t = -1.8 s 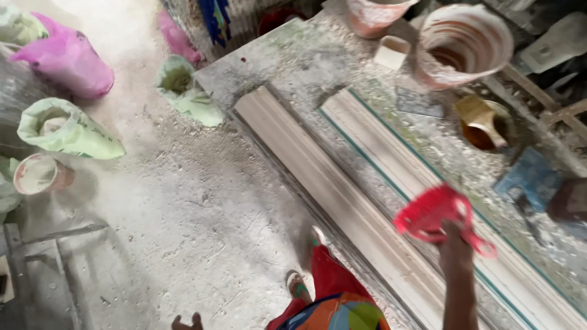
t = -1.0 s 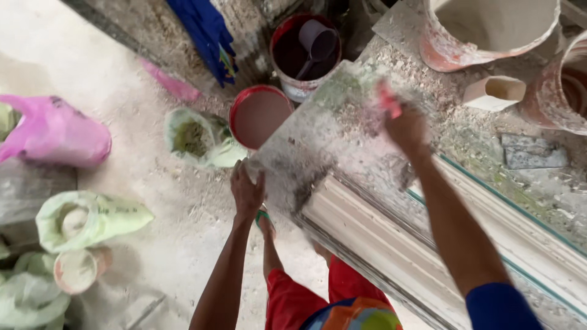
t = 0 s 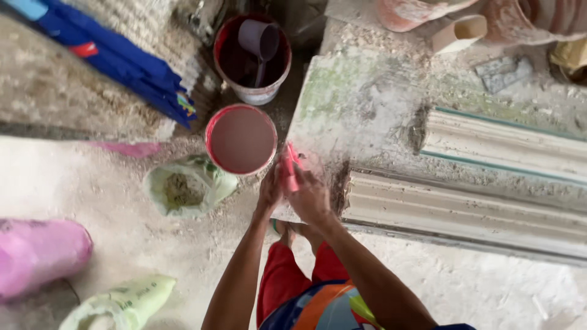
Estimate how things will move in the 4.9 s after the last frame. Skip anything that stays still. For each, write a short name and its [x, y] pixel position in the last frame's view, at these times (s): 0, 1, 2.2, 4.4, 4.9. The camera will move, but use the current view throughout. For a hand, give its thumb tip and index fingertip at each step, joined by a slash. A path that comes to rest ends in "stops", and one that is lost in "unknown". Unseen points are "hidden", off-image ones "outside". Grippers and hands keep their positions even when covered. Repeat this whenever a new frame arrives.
red plastic hand brush: [292, 168] [329, 180] [364, 193] outside outside
left hand: [280, 163]/[280, 156] [281, 175]/[285, 167] [133, 235]/[138, 248] unknown
right hand: [292, 183]/[297, 171] [320, 202]/[325, 189] [361, 204]/[354, 213] outside outside

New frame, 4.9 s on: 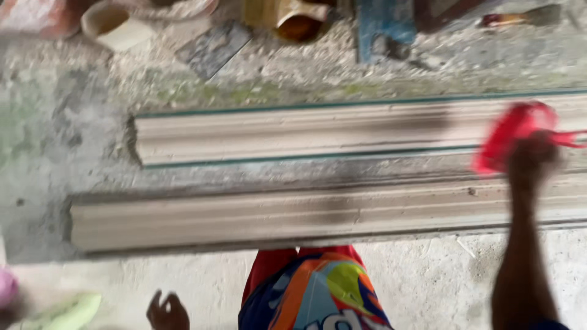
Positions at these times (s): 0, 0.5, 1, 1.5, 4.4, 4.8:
red plastic hand brush: [518, 136] [416, 197] [230, 240] [113, 249] hidden [366, 148]
left hand: [171, 291]/[159, 289] [131, 259]/[121, 253] [85, 263]/[71, 259] [58, 262]/[43, 260] [273, 193]/[250, 189] [319, 190]/[295, 188]
right hand: [521, 137]/[517, 147] [431, 202]/[432, 213] [243, 254]/[242, 244] [149, 260]/[147, 252] unknown

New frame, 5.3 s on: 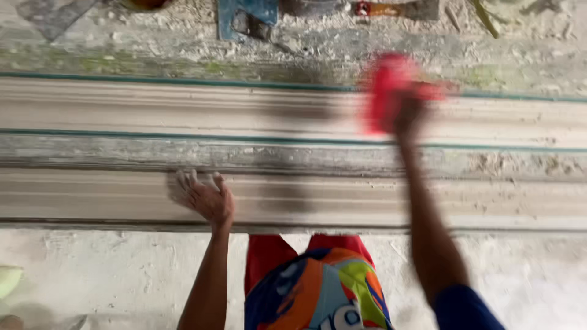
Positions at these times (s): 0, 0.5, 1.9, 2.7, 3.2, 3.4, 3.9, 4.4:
red plastic hand brush: [393, 93] [461, 105] hidden outside outside [411, 146] outside outside
left hand: [218, 182]/[192, 181] [214, 188]/[191, 187] [406, 186]/[372, 181] [395, 192]/[376, 186] [401, 194]/[382, 183] [366, 212]/[350, 200] [355, 211]/[319, 207] [357, 211]/[321, 201]
right hand: [394, 116]/[393, 115] [475, 96]/[479, 89] unknown

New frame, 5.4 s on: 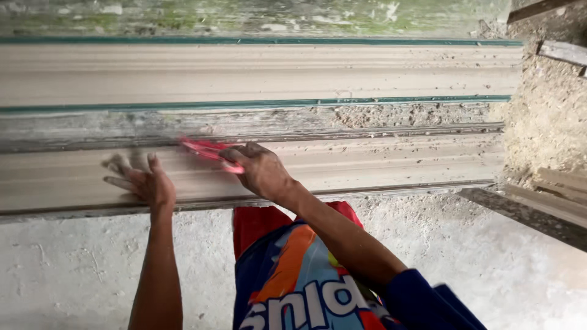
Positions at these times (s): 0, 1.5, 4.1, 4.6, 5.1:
red plastic hand brush: [211, 152] [499, 109] [471, 130] [522, 117] [515, 54]
left hand: [152, 162]/[111, 167] [169, 167]/[123, 166] unknown
right hand: [253, 171]/[242, 165] [515, 114]/[520, 104] [469, 146]/[459, 135] [519, 125]/[519, 124] [514, 66]/[513, 50]

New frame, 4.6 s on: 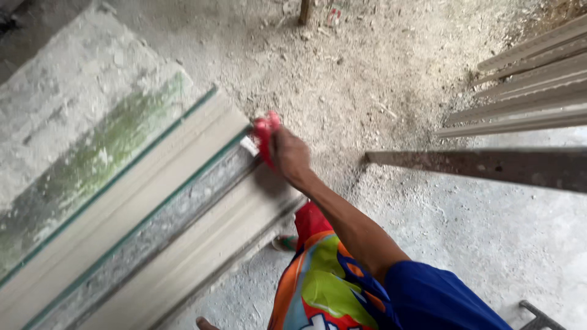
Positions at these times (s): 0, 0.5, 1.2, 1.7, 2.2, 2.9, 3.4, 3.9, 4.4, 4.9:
red plastic hand brush: [267, 136] [132, 157] [166, 95] [271, 68] [53, 212] [158, 114] [191, 125] [125, 244] [182, 218] [283, 163]
right hand: [269, 144]/[273, 140] [141, 163]/[124, 158] [180, 110]/[148, 97] [279, 75]/[276, 83] [73, 225]/[67, 216] [143, 98]/[156, 98] [174, 130]/[159, 121] [149, 248]/[136, 243] [199, 212]/[201, 211] [292, 168]/[289, 163]

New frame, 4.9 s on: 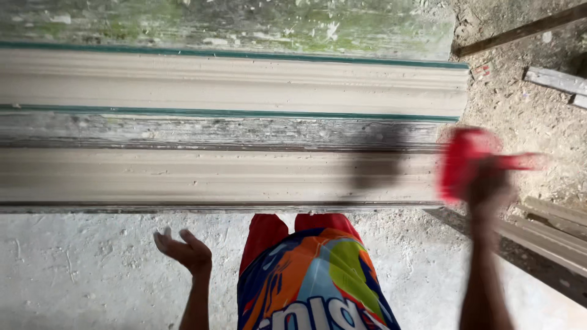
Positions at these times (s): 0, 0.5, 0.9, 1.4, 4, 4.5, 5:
red plastic hand brush: [472, 165] [506, 215] [216, 156] [508, 127] outside stops
left hand: [181, 233]/[166, 229] [187, 237]/[171, 236] [188, 247]/[175, 251] [203, 250]/[192, 254] unknown
right hand: [481, 175]/[478, 169] [513, 230]/[512, 221] [244, 165]/[226, 158] [521, 134]/[512, 138] outside outside outside

